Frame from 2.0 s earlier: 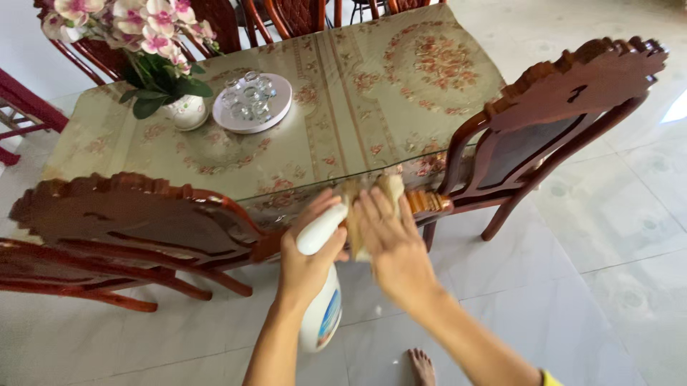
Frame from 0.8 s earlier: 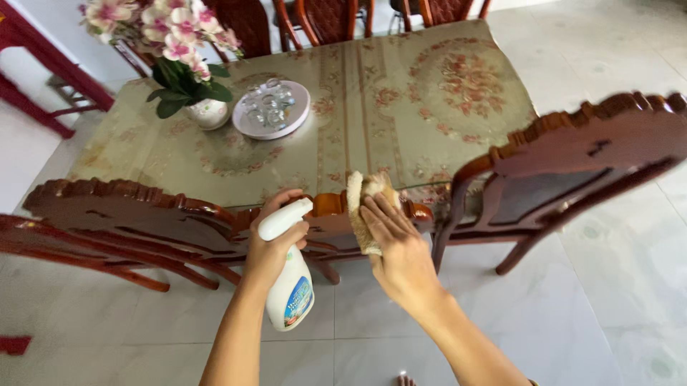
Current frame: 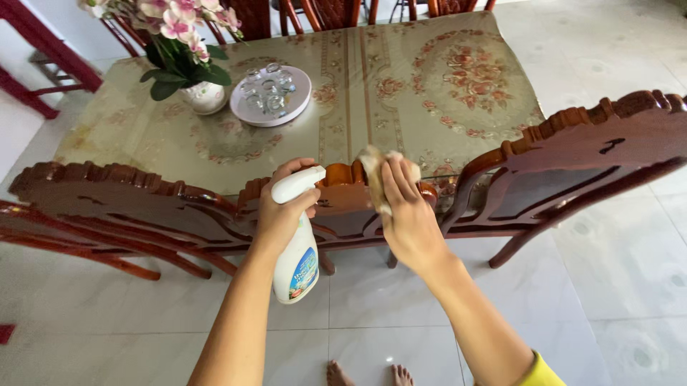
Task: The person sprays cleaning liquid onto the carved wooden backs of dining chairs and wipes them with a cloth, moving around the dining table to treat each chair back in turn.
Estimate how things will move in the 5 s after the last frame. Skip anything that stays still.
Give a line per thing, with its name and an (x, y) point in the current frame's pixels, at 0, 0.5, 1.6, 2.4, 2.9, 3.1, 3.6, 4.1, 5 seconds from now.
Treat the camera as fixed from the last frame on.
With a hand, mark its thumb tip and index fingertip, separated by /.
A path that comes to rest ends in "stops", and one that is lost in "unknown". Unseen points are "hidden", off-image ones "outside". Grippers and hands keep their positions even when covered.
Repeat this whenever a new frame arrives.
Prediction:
white spray bottle: (296, 244) (298, 241) (302, 239) (305, 244) (300, 220) (297, 210) (291, 196) (276, 200) (215, 249)
beige cleaning cloth: (384, 176) (413, 197) (420, 188) (420, 225) (419, 182) (414, 172) (408, 171) (412, 170) (346, 173)
left hand: (317, 192)/(312, 164) (321, 198)/(319, 169) (314, 198)/(308, 168) (306, 208)/(300, 177) (308, 180)/(303, 154) (308, 166)/(305, 139) (310, 153)/(309, 127) (290, 155)/(287, 125) (216, 219)/(209, 201)
right hand: (388, 209)/(385, 162) (432, 226)/(432, 195) (438, 209)/(435, 184) (420, 211)/(413, 204) (417, 217)/(419, 174) (408, 209)/(414, 169) (390, 194)/(403, 163) (399, 178)/(404, 166) (340, 172)/(337, 170)

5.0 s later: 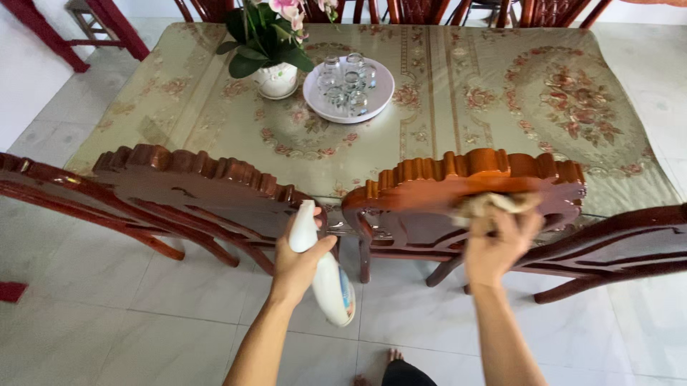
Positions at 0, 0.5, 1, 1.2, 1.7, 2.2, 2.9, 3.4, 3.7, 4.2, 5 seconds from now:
white spray bottle: (326, 272) (314, 267) (374, 232) (375, 230) (361, 234) (310, 244) (284, 264) (320, 268) (318, 270) (309, 269) (332, 265)
beige cleaning cloth: (494, 208) (469, 207) (455, 195) (563, 208) (393, 221) (411, 218) (355, 236) (371, 242) (364, 241) (369, 249) (423, 238)
left hand: (332, 238)/(320, 214) (327, 223)/(321, 208) (387, 187)/(383, 169) (392, 184)/(391, 167) (386, 201)/(388, 187) (317, 201)/(320, 186) (313, 235)/(322, 213) (350, 242)/(357, 207) (343, 246)/(356, 214) (341, 249)/(355, 214) (355, 238)/(366, 207)
right hand: (483, 205)/(484, 203) (463, 209)/(461, 210) (449, 210)/(451, 205) (552, 212)/(564, 209) (394, 232)/(392, 227) (397, 230)/(401, 224) (351, 251)/(347, 235) (376, 233)/(379, 223) (369, 228)/(372, 223) (374, 228)/(370, 221) (416, 241)/(425, 238)

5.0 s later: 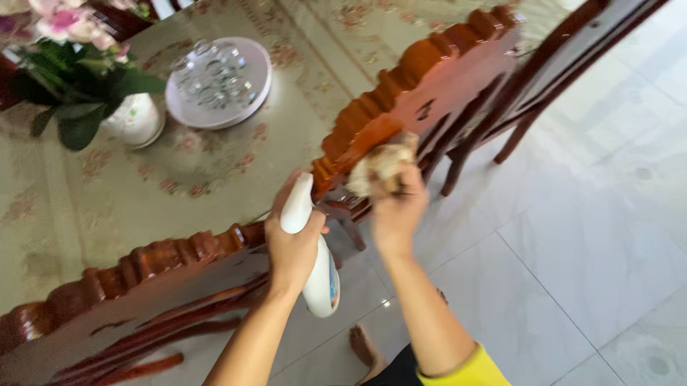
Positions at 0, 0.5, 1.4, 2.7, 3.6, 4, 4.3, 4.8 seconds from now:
white spray bottle: (316, 255) (353, 223) (482, 125) (449, 107) (456, 104) (455, 105) (453, 110) (452, 133)
beige cleaning cloth: (381, 166) (387, 169) (471, 108) (455, 122) (446, 118) (461, 105) (434, 135) (430, 126)
left hand: (319, 213)/(307, 176) (357, 183)/(339, 134) (495, 104)/(487, 86) (440, 99)/(446, 76) (449, 94)/(456, 71) (447, 93)/(451, 77) (448, 103)/(450, 87) (454, 128)/(449, 99)
right hand: (377, 174)/(383, 165) (384, 160)/(389, 151) (471, 90)/(473, 84) (450, 113)/(451, 95) (439, 106)/(443, 97) (451, 95)/(453, 81) (427, 121)/(431, 113) (418, 116)/(423, 111)

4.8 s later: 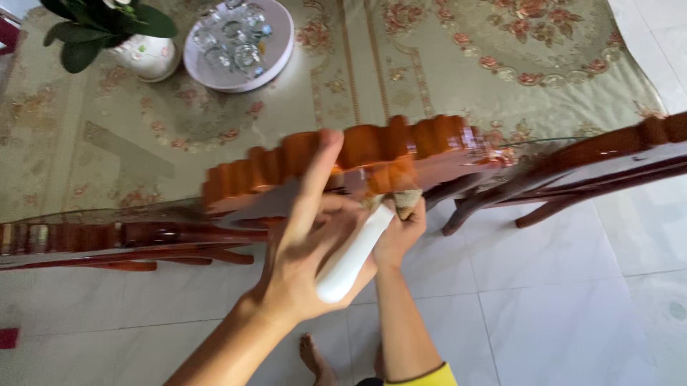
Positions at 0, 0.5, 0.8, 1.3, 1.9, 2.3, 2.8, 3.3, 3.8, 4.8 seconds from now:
white spray bottle: (352, 257) (221, 258) (230, 274) (232, 274) (236, 275) (238, 279) (231, 283) (223, 284) (228, 283) (241, 284)
beige cleaning cloth: (397, 202) (349, 212) (338, 218) (343, 218) (301, 224) (290, 241) (343, 231) (367, 199) (375, 196) (322, 233)
left hand: (365, 249)/(367, 217) (237, 256)/(236, 240) (250, 264)/(246, 254) (253, 264)/(250, 254) (254, 259)/(252, 249) (263, 252)/(258, 244) (260, 255)/(259, 244) (255, 259)/(255, 247) (251, 257)/(254, 194) (240, 248)/(237, 210)
right hand: (389, 185)/(397, 181) (347, 200)/(356, 185) (338, 202)/(342, 194) (341, 207)/(347, 194) (294, 215)/(296, 199) (283, 227)/(290, 207) (347, 215)/(369, 203) (338, 201)/(354, 184) (355, 205)/(359, 208) (329, 214)/(319, 209)

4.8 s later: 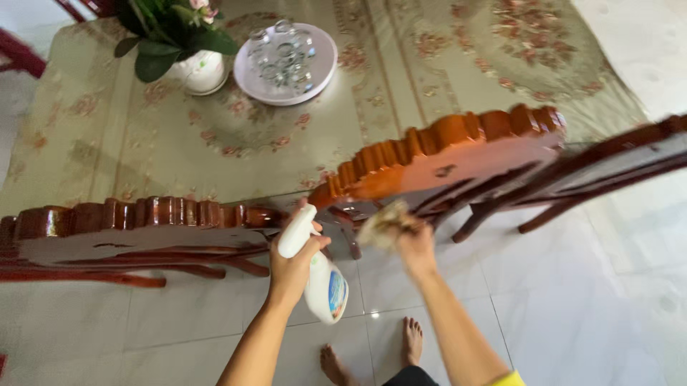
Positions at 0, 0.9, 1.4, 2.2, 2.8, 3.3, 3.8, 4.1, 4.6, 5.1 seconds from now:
white spray bottle: (319, 272) (288, 285) (286, 284) (288, 281) (287, 279) (302, 277) (454, 273) (518, 238) (509, 195) (496, 190)
beige cleaning cloth: (386, 226) (351, 219) (372, 259) (334, 227) (344, 230) (341, 234) (593, 163) (523, 185) (518, 163) (521, 160)
left hand: (318, 240)/(310, 207) (308, 258)/(311, 211) (308, 259)/(307, 204) (307, 259)/(304, 206) (306, 262)/(309, 253) (319, 255)/(316, 227) (461, 272)/(463, 256) (522, 234)/(520, 222) (508, 189)/(513, 166) (497, 179)/(498, 164)
right hand: (393, 209)/(383, 205) (342, 212)/(333, 206) (390, 236)/(382, 232) (330, 230)/(330, 198) (333, 228)/(324, 204) (336, 242)/(336, 205) (579, 167)/(599, 134) (517, 174)/(518, 147) (518, 175)/(527, 138) (526, 182)/(529, 142)

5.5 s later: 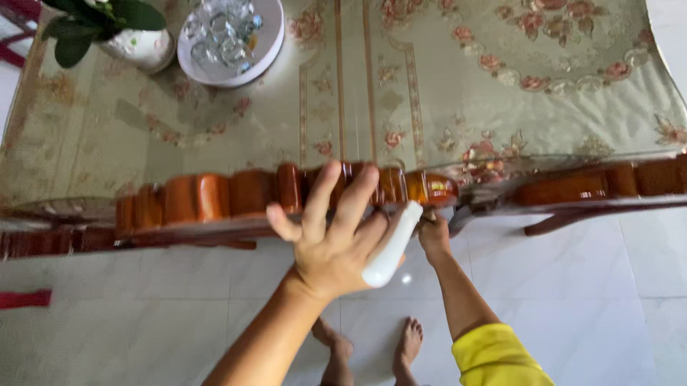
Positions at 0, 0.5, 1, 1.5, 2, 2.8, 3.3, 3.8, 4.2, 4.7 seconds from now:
white spray bottle: (391, 247) (390, 240) (390, 234) (369, 257) (353, 249) (350, 254) (351, 243) (354, 232) stops
beige cleaning cloth: (429, 216) (425, 219) (427, 212) (414, 224) (391, 223) (410, 234) (423, 242) (459, 182) (437, 189) (433, 187)
left hand: (395, 220)/(392, 208) (394, 217)/(389, 203) (394, 219)/(387, 210) (374, 253)/(366, 228) (360, 233)/(354, 216) (358, 229)/(359, 216) (360, 226)/(358, 210) (361, 223)/(347, 211) (360, 215)/(359, 198) (357, 213)/(355, 200)
right hand: (408, 202)/(403, 190) (430, 199)/(416, 177) (438, 199)/(433, 180) (414, 220)/(429, 185) (384, 211)/(385, 180) (377, 189)/(362, 188) (439, 252)/(439, 217) (454, 193)/(448, 152) (447, 221)/(429, 170) (433, 192)/(420, 138)

